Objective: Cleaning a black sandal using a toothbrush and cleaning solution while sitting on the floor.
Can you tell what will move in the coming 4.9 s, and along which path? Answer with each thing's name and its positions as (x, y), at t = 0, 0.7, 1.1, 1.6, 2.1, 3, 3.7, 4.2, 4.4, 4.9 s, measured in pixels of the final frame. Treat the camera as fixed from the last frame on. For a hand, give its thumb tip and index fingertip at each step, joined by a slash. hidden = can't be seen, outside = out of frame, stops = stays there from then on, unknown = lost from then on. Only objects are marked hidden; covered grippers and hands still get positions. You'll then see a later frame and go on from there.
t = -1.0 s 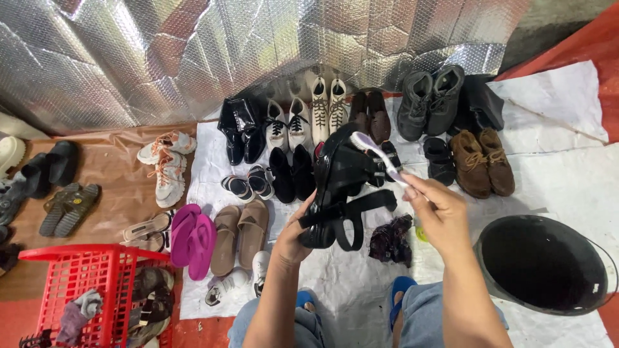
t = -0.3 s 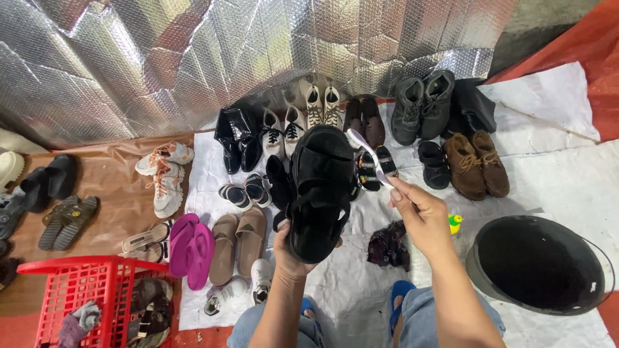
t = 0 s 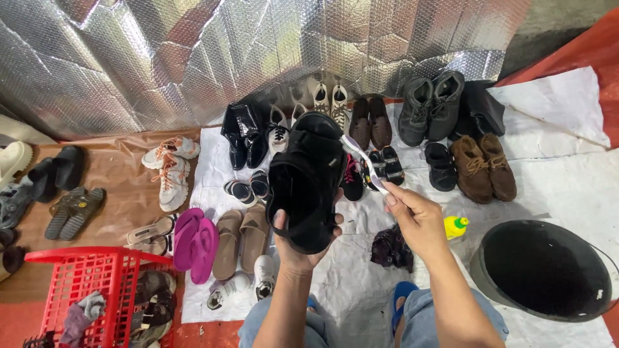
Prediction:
black platform sandal: (307, 182) (314, 167) (313, 170) (290, 167) (303, 166) (286, 167) (307, 167) (329, 171) (322, 173) (299, 169)
white and purple toothbrush: (370, 168) (389, 157) (375, 177) (369, 185) (361, 200) (343, 205) (379, 176) (406, 172) (387, 178) (369, 202)
left hand: (277, 208)/(320, 187) (288, 186)/(318, 174) (295, 194)/(317, 179) (283, 193)/(299, 177) (303, 196)/(306, 179) (279, 189)/(296, 175) (311, 194)/(311, 176) (351, 207)/(340, 189) (344, 203)/(340, 193) (310, 198)/(312, 188)
right hand: (390, 199)/(384, 185) (405, 187)/(401, 171) (388, 204)/(385, 191) (380, 214)/(379, 200) (376, 213)/(372, 203) (366, 222)/(360, 214) (369, 202)/(364, 208) (367, 200)/(388, 205) (358, 209)/(379, 211) (388, 221)/(381, 208)

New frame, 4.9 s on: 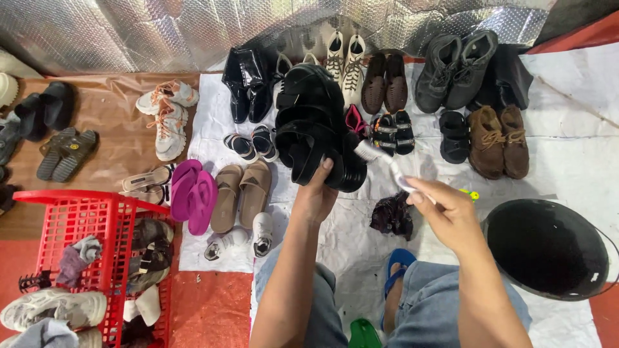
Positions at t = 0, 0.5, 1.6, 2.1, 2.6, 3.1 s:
black platform sandal: (317, 129) (356, 149) (316, 130) (381, 172) (362, 151) (381, 160)
white and purple toothbrush: (395, 172) (407, 148) (365, 177) (447, 137) (423, 146) (433, 142)
left hand: (328, 162)/(331, 151) (350, 188)/(355, 177) (314, 161)/(332, 163) (345, 208)/(350, 198) (357, 197)/(344, 163) (366, 198)/(350, 205)
right hand: (413, 195)/(408, 180) (422, 177)/(421, 160) (390, 200)/(384, 185) (449, 172)/(449, 154) (433, 181)/(433, 165) (447, 171)/(445, 156)

